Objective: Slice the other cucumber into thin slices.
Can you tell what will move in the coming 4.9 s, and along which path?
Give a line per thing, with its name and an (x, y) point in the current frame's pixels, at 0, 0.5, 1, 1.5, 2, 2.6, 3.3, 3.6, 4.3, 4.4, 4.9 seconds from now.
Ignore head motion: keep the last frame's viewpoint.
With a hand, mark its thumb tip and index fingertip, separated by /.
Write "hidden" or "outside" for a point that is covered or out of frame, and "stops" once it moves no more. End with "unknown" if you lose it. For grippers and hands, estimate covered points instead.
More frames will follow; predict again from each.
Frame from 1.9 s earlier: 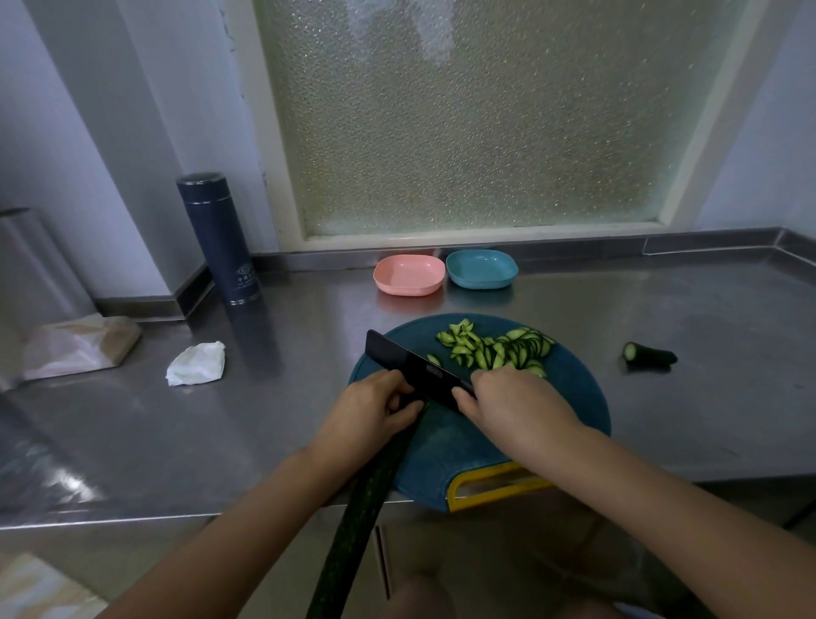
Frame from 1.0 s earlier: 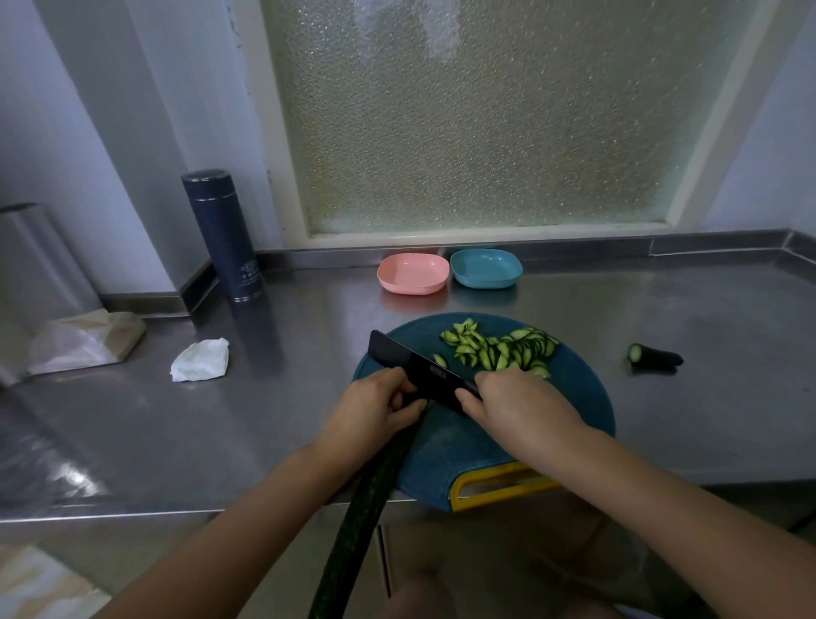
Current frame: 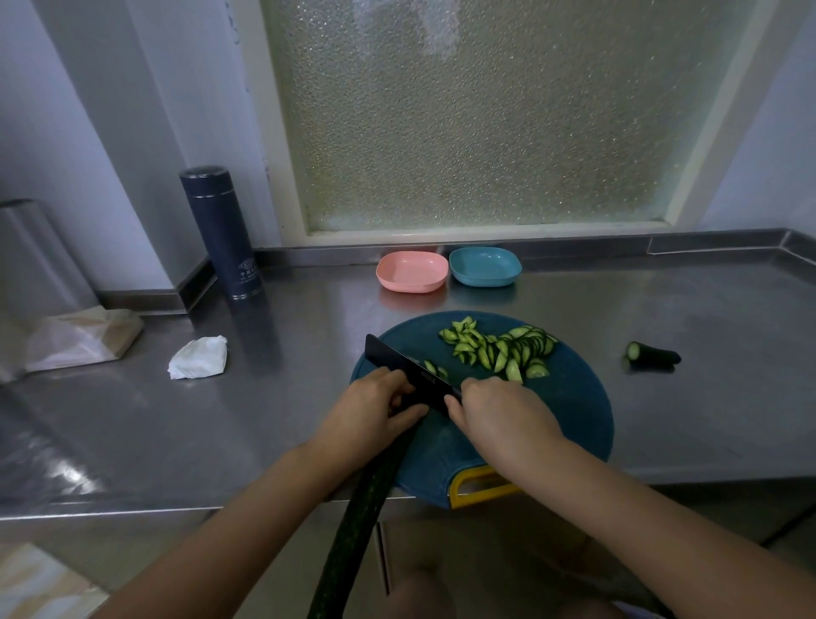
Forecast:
black kitchen knife: (421, 375) (428, 375) (429, 375) (420, 379) (440, 372) (422, 376) stops
right hand: (441, 382)/(461, 391) (452, 377)/(474, 392) (453, 379)/(474, 392) (441, 384)/(463, 399) (461, 376)/(484, 398) (443, 384)/(465, 396) (445, 382)/(466, 400) stops

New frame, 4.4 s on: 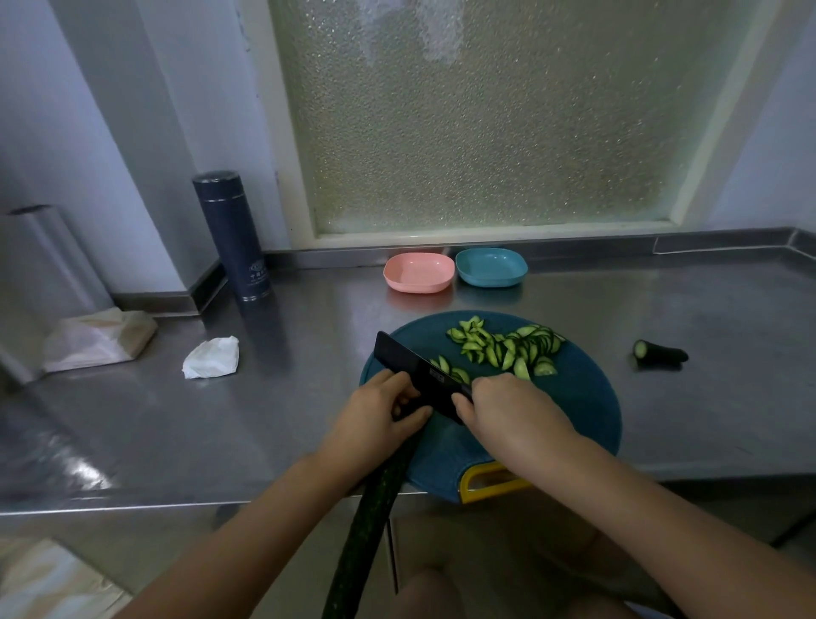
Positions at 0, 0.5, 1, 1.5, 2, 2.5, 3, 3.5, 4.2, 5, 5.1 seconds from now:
right hand: (452, 381)/(472, 400) (451, 381)/(472, 400) (445, 386)/(467, 404) (450, 383)/(473, 402) (445, 385)/(467, 403) (453, 386)/(474, 402) (436, 387)/(458, 404) (448, 385)/(469, 404) (440, 389)/(462, 406) (447, 390)/(469, 407) (441, 393)/(463, 407)

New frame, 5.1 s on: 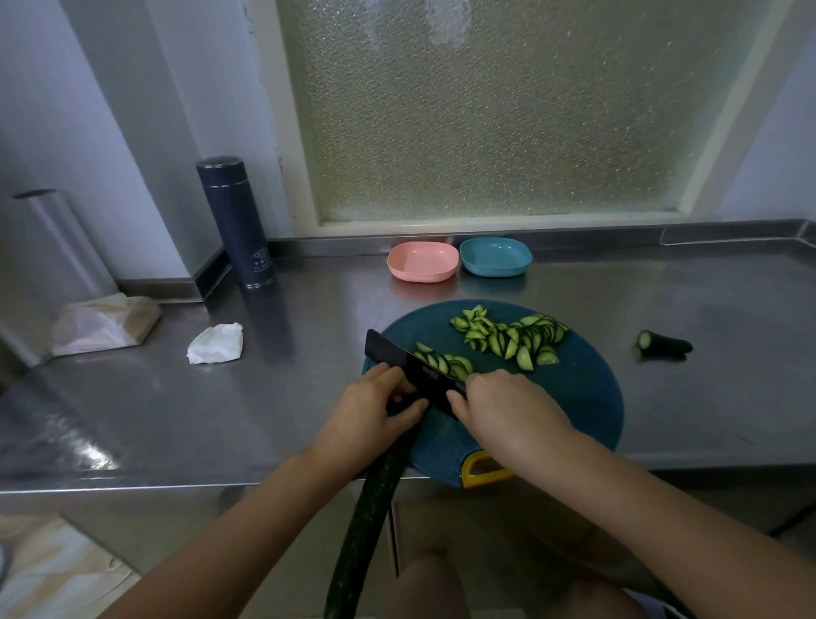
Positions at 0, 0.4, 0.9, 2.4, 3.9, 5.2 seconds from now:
black kitchen knife: (423, 373) (438, 371) (428, 371) (435, 377) (483, 344) (572, 333)
long dark green cucumber: (374, 508) (373, 510) (372, 510) (374, 514) (398, 456) (419, 422)
left hand: (425, 399)/(414, 393) (425, 399)/(411, 397) (426, 400)/(416, 397) (425, 401)/(412, 398) (445, 372)/(432, 351) (567, 393)/(578, 302)
right hand: (444, 379)/(465, 394) (459, 373)/(481, 396) (451, 375)/(473, 395) (457, 381)/(480, 402) (503, 351)/(530, 387) (594, 322)/(584, 308)

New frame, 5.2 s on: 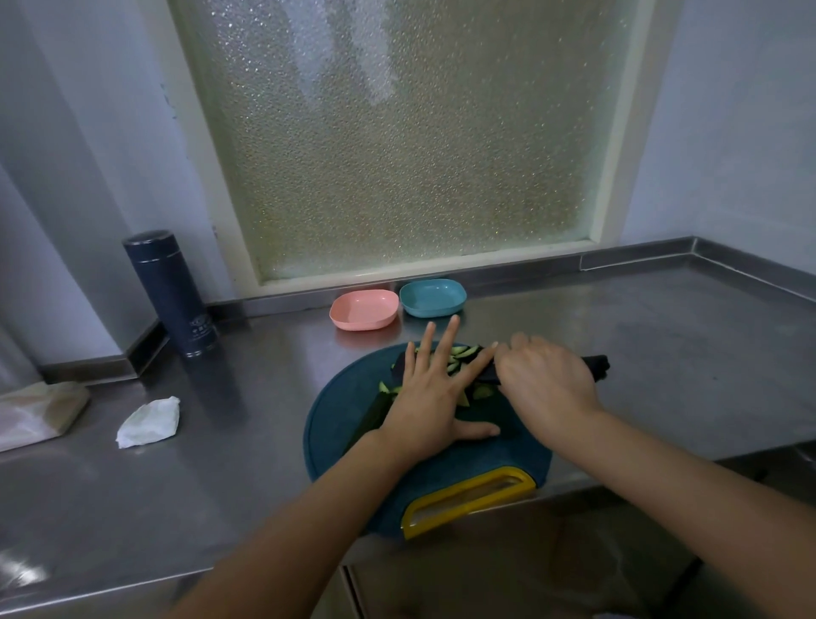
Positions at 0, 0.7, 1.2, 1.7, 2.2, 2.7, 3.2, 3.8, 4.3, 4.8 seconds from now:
black kitchen knife: (491, 369) (509, 365) (542, 366) (476, 363) (444, 392) (405, 403) (397, 400) (392, 395) stops
long dark green cucumber: (344, 459) (344, 459) (344, 459) (344, 459) (315, 510) (336, 513) stops
left hand: (497, 426)/(493, 339) (471, 408)/(462, 340) (445, 384)/(437, 351) (405, 372)/(404, 368) (370, 436)/(368, 391) (392, 428)/(389, 390) (390, 421)/(387, 391) stops
right hand: (507, 356)/(499, 344) (520, 362)/(521, 353) (558, 373)/(575, 362) (508, 398)/(543, 422) (466, 430)/(480, 450) (431, 424)/(444, 432) (413, 409)/(435, 427) (408, 403)/(429, 415) (408, 405)/(427, 420) (409, 401)/(431, 425)

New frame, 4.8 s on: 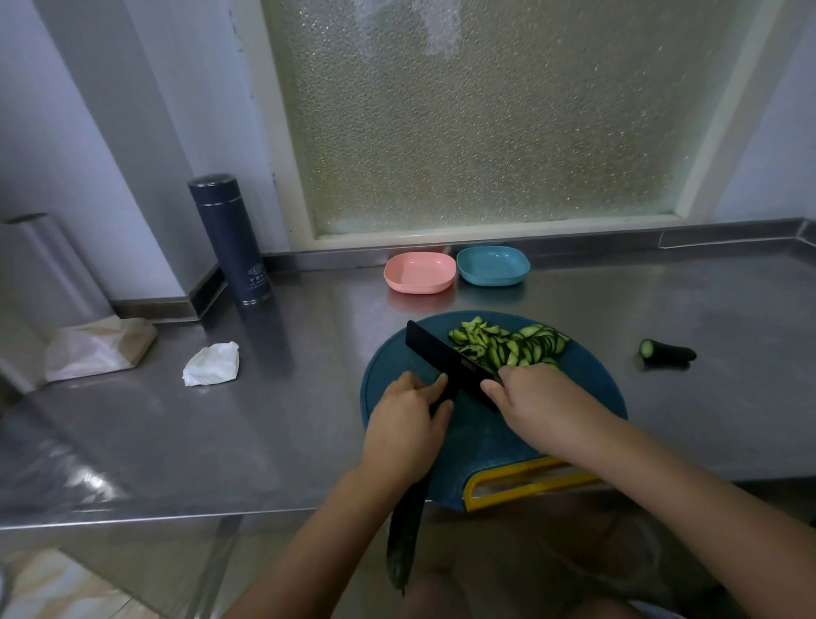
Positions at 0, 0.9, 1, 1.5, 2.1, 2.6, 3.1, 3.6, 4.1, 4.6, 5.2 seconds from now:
black kitchen knife: (459, 362) (461, 369) (461, 368) (460, 368) (460, 374) (459, 370) (458, 373) (454, 368) (450, 374) (456, 371) (442, 374)
left hand: (453, 388)/(447, 353) (449, 388)/(448, 353) (449, 388)/(448, 353) (450, 387)/(445, 353) (449, 388)/(444, 355) (449, 389)/(443, 357) (449, 389)/(442, 356) (449, 388)/(441, 363) (450, 390)/(442, 363) (451, 389)/(441, 373) (451, 391)/(440, 375)
right hand: (477, 372)/(500, 400) (481, 380)/(505, 409) (482, 379)/(506, 409) (482, 378)/(505, 407) (482, 386)/(501, 411) (483, 381)/(507, 410) (478, 385)/(500, 416) (477, 378)/(497, 404) (472, 382)/(493, 407) (479, 382)/(504, 414) (465, 387)/(487, 414)

